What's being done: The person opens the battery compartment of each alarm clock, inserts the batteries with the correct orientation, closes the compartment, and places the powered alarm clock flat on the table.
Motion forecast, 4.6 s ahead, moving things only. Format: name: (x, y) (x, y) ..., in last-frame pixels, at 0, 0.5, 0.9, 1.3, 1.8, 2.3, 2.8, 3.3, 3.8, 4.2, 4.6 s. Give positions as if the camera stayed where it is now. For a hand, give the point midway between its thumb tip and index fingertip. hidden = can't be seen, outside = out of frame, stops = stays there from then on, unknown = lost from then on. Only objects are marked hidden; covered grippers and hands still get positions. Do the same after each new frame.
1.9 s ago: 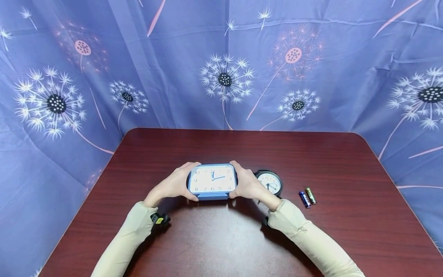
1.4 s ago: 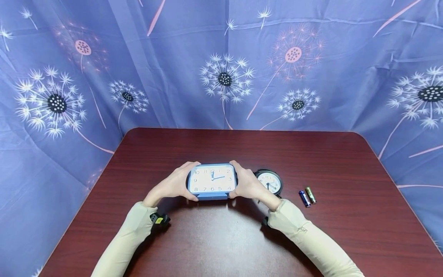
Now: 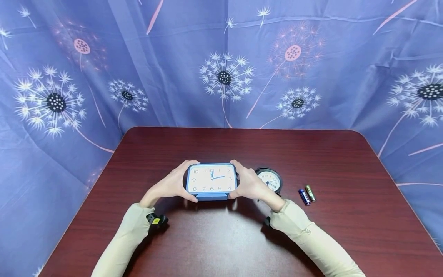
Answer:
left hand: (201, 181) (201, 181) (200, 180) (199, 179) (199, 179) (198, 176) (199, 176) (198, 174) (197, 173) (197, 171) (196, 169)

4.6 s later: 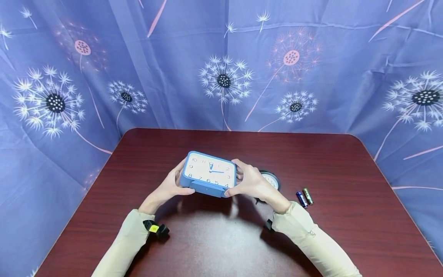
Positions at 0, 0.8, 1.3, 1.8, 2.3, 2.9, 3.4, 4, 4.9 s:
left hand: (195, 171) (201, 177) (203, 179) (203, 179) (205, 180) (205, 178) (203, 175) (200, 168) (202, 169)
right hand: (228, 179) (225, 182) (224, 182) (223, 183) (223, 185) (221, 187) (220, 185) (224, 178) (220, 162)

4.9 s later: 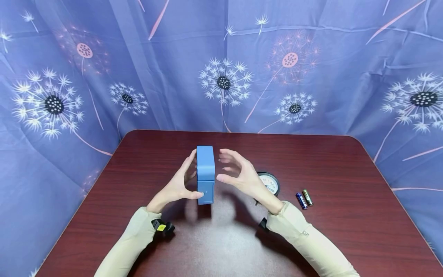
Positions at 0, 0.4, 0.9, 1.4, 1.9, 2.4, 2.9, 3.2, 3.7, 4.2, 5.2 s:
blue rectangular alarm clock: (206, 175) (208, 176) (207, 175) (207, 177) (209, 181) (210, 183) (208, 182) (207, 182) (207, 181) (205, 181) (205, 184)
black battery compartment cover: hidden hidden hidden (196, 185) (200, 189) (201, 190) (202, 189) (202, 188) (203, 185) (203, 184) (204, 187)
left hand: (202, 170) (206, 175) (205, 174) (206, 177) (208, 181) (209, 183) (206, 181) (197, 182) (193, 184) stops
right hand: (221, 163) (220, 161) (217, 166) (216, 170) (219, 176) (219, 181) (221, 179) (222, 179) (222, 177) (222, 177) (224, 183)

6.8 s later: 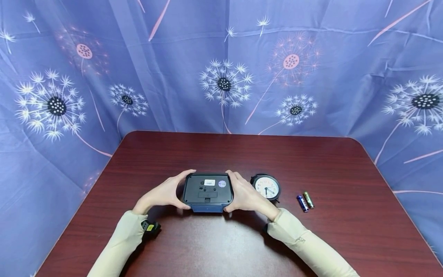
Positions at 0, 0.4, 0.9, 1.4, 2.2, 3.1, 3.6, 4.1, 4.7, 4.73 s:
left hand: (195, 189) (197, 190) (198, 190) (198, 190) (199, 190) (204, 190) (210, 191) stops
right hand: (227, 190) (228, 191) (229, 192) (229, 193) (230, 193) (224, 182) (213, 197) stops

